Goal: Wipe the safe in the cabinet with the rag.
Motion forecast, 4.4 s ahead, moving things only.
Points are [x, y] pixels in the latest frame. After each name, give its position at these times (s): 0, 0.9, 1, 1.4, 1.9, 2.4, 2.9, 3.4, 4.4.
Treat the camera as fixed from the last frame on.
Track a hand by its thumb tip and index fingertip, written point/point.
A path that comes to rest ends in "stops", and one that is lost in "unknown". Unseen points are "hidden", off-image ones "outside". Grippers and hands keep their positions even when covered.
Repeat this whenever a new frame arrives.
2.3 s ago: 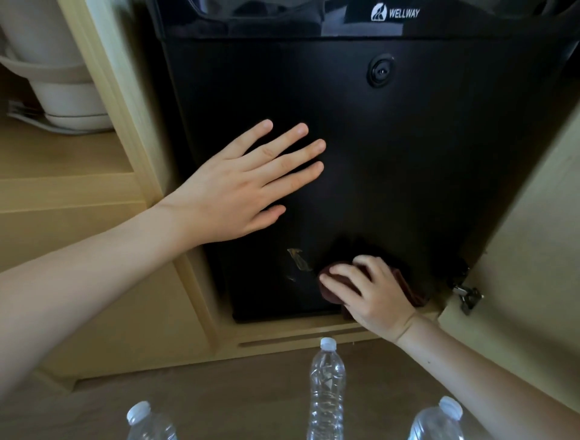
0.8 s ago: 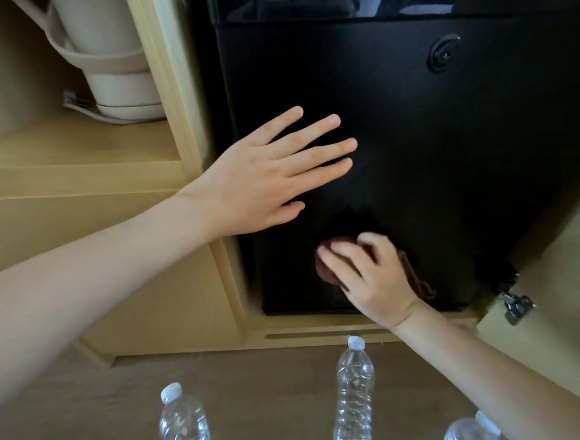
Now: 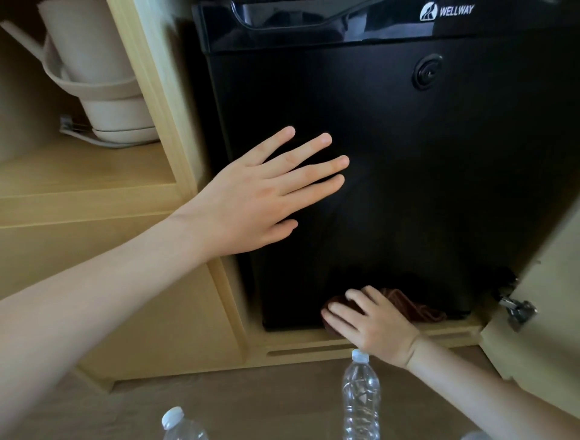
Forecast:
brown rag: [385, 308] [335, 275] [322, 281] [356, 310] [445, 304] [375, 180] [380, 298] [376, 278] [346, 272]
left hand: [296, 210]/[337, 163] [298, 212]/[338, 166] [297, 212]/[338, 164] [297, 213]/[336, 163] [302, 210]/[340, 164] [291, 199]/[328, 132] [288, 198]/[324, 131] [286, 200]/[323, 137] [261, 173]/[293, 119]
right hand: [349, 306]/[328, 304] [305, 258]/[296, 248] [272, 273]/[271, 264] [313, 318]/[303, 320] [406, 306]/[381, 304] [381, 148]/[371, 120] [342, 303]/[322, 302] [369, 270]/[357, 241] [304, 267]/[286, 259]

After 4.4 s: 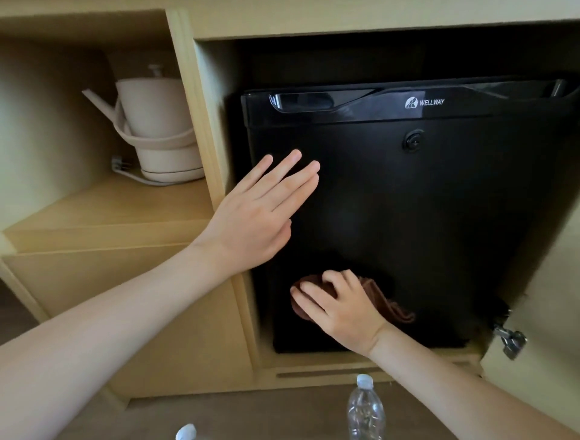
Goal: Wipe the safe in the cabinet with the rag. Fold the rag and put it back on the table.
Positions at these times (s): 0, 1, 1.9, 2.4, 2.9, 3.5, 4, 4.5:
brown rag: [352, 298] [378, 326] hidden hidden hidden outside outside outside
left hand: [282, 212]/[309, 172] [282, 314]/[284, 305] unknown
right hand: [314, 292]/[299, 284] [373, 310]/[358, 281] unknown

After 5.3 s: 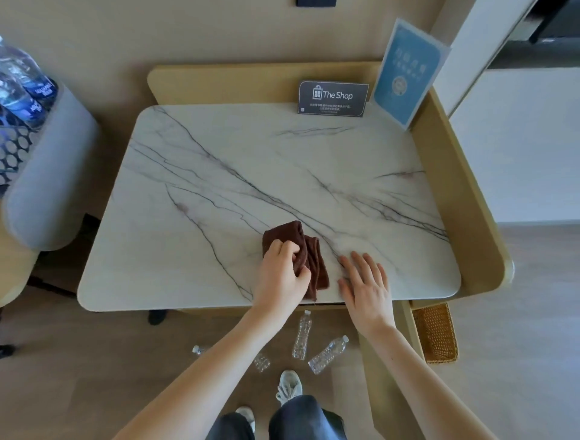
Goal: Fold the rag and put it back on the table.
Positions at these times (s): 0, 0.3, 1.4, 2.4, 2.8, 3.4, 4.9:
brown rag: [295, 254] [294, 259] [297, 258] [135, 360] [41, 435] outside [44, 238]
left hand: [298, 268]/[297, 259] [330, 297]/[312, 274] [242, 297]/[241, 288] outside outside outside outside
right hand: [344, 278]/[345, 259] [345, 279]/[345, 261] [285, 262]/[311, 261] [73, 401]/[85, 373] outside outside outside/[12, 216]

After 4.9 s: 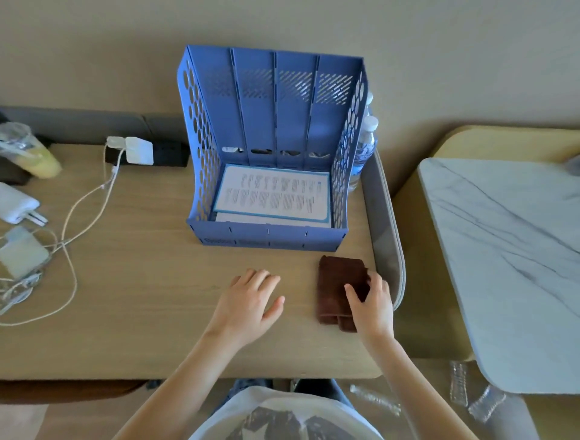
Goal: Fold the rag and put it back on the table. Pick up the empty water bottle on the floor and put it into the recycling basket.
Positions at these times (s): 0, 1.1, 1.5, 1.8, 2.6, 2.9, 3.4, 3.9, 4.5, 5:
left hand: [279, 296]/[272, 284] [274, 304]/[273, 286] [281, 332]/[282, 313] [356, 396]/[359, 370] outside outside outside outside outside [473, 401]/[467, 388]
right hand: [348, 287]/[364, 275] [330, 320]/[338, 310] [336, 366]/[350, 351] outside outside outside outside outside outside [497, 420]/[502, 413]

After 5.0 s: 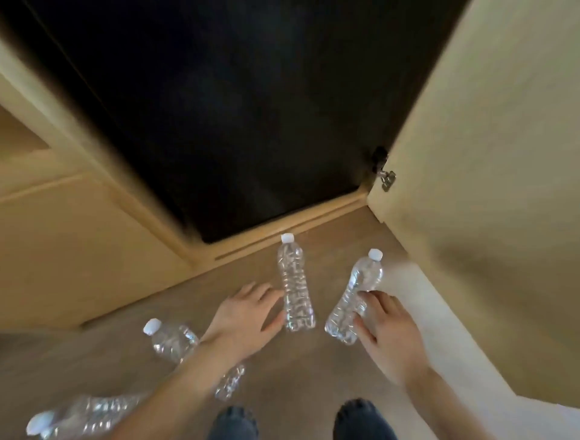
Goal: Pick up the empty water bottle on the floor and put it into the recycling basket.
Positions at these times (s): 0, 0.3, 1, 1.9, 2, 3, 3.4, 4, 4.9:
left hand: [284, 309]/[283, 287] [303, 283]/[290, 257] [308, 291]/[292, 284] unknown
right hand: [356, 324]/[362, 302] [356, 299]/[374, 274] [342, 299]/[377, 268] unknown

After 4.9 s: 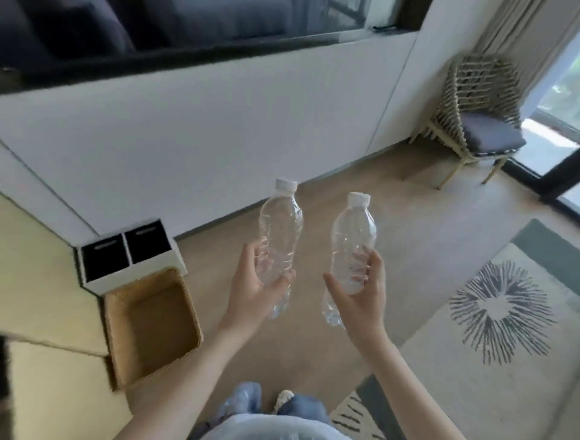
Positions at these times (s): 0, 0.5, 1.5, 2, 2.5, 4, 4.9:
empty clear plastic bottle: [278, 245] [94, 302] [127, 311] [148, 322] [151, 315] [138, 316] [138, 316]
empty clear plastic bottle: [350, 257] [170, 257] [147, 295] [163, 311] [162, 308] [148, 311] [148, 311]
left hand: [295, 271]/[274, 242] [132, 310]/[88, 301] [139, 309]/[124, 312] [158, 323]/[147, 326] [159, 316]/[150, 319] [3, 299]/outside outside
right hand: [325, 275]/[359, 248] [167, 286]/[185, 245] [146, 306]/[154, 290] [161, 319]/[170, 306] [162, 311]/[172, 300] [59, 260]/[59, 249] outside

